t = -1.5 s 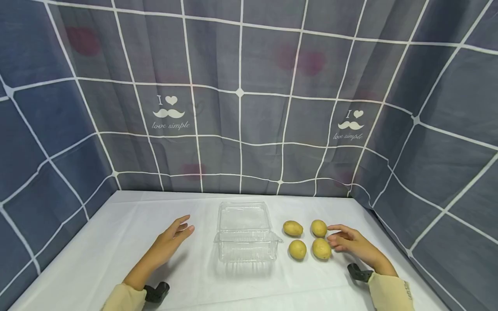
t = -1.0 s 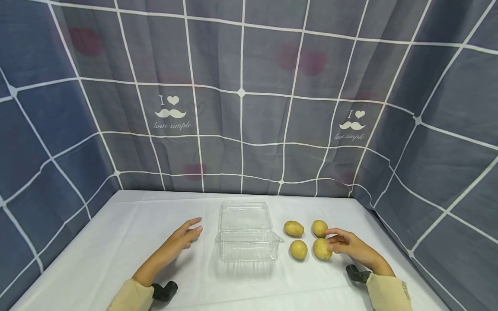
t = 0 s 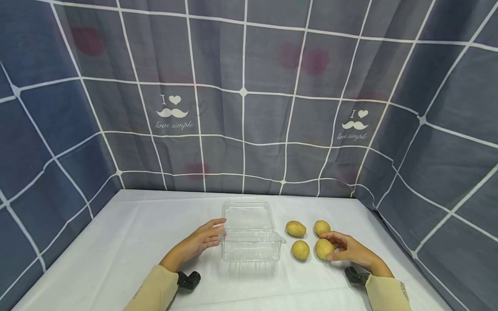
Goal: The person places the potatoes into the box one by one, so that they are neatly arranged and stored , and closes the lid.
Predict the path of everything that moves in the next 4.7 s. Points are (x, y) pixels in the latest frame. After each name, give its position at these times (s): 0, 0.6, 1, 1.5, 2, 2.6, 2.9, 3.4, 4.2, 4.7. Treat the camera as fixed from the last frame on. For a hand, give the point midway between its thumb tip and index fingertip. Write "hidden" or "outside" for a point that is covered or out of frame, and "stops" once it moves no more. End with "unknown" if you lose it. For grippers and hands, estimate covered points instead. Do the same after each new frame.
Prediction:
round yellow potato: (324, 249) (324, 249) (324, 249) (326, 248) (325, 245) (321, 239) (317, 237) (310, 236) (298, 238) (290, 238)
left hand: (221, 227) (225, 235) (225, 238) stops
right hand: (325, 250) (326, 250) (327, 250) (327, 250) (327, 246) (322, 241) (318, 238) (310, 238) (298, 240) (290, 240)

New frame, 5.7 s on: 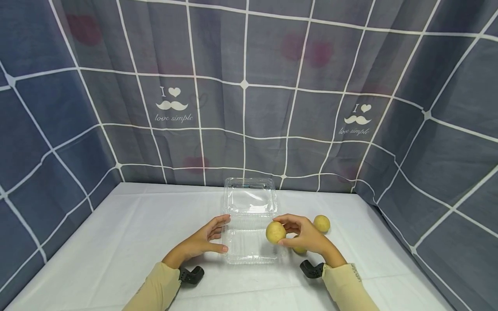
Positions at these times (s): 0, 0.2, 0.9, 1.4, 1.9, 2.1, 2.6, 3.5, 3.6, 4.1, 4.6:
round yellow potato: (275, 232) (271, 232) (257, 235) (249, 235) (244, 238) (242, 240) (239, 243) stops
right hand: (275, 234) (270, 234) (256, 236) (248, 236) (242, 239) (240, 241) (236, 245) (233, 248) (233, 248) (234, 246) (235, 244)

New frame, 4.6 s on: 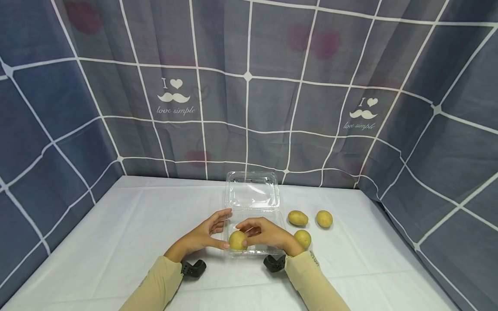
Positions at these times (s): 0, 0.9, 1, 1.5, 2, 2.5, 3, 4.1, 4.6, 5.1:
right hand: (237, 239) (243, 229) (243, 228) (250, 220) (263, 210) (273, 205) (284, 201) (303, 198) (311, 198) (317, 200)

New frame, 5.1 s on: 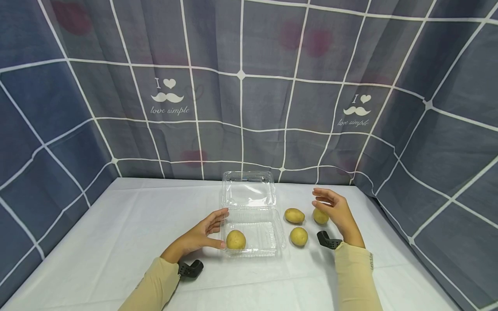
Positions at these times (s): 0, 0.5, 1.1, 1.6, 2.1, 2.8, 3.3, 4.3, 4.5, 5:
round yellow potato: (321, 216) (321, 216) (321, 216) (321, 216) (321, 216) (320, 216) (318, 215) (314, 209) (311, 208) (304, 208)
right hand: (313, 197) (319, 200) (323, 205) (323, 212) (322, 217) (321, 217) (319, 216) (314, 210) (311, 209) (304, 208)

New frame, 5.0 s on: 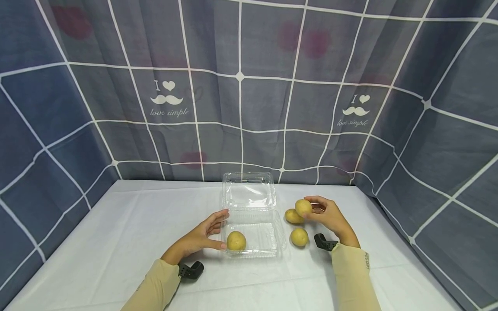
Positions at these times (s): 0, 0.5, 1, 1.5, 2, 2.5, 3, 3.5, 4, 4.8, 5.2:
round yellow potato: (303, 208) (297, 208) (290, 208) (282, 210) (274, 212) (266, 214) (260, 217) (253, 221) (246, 223) (241, 221) (239, 221)
right hand: (304, 208) (297, 208) (290, 209) (283, 212) (274, 214) (265, 216) (258, 219) (252, 223) (245, 225) (238, 222) (236, 223)

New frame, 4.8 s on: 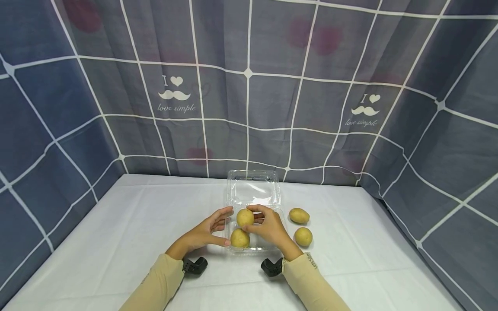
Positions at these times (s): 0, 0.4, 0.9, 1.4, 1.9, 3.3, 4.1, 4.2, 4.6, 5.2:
right hand: (243, 220) (241, 220) (240, 220) (239, 220) (238, 223) (243, 222) (262, 209) (265, 206) (279, 199) (294, 196)

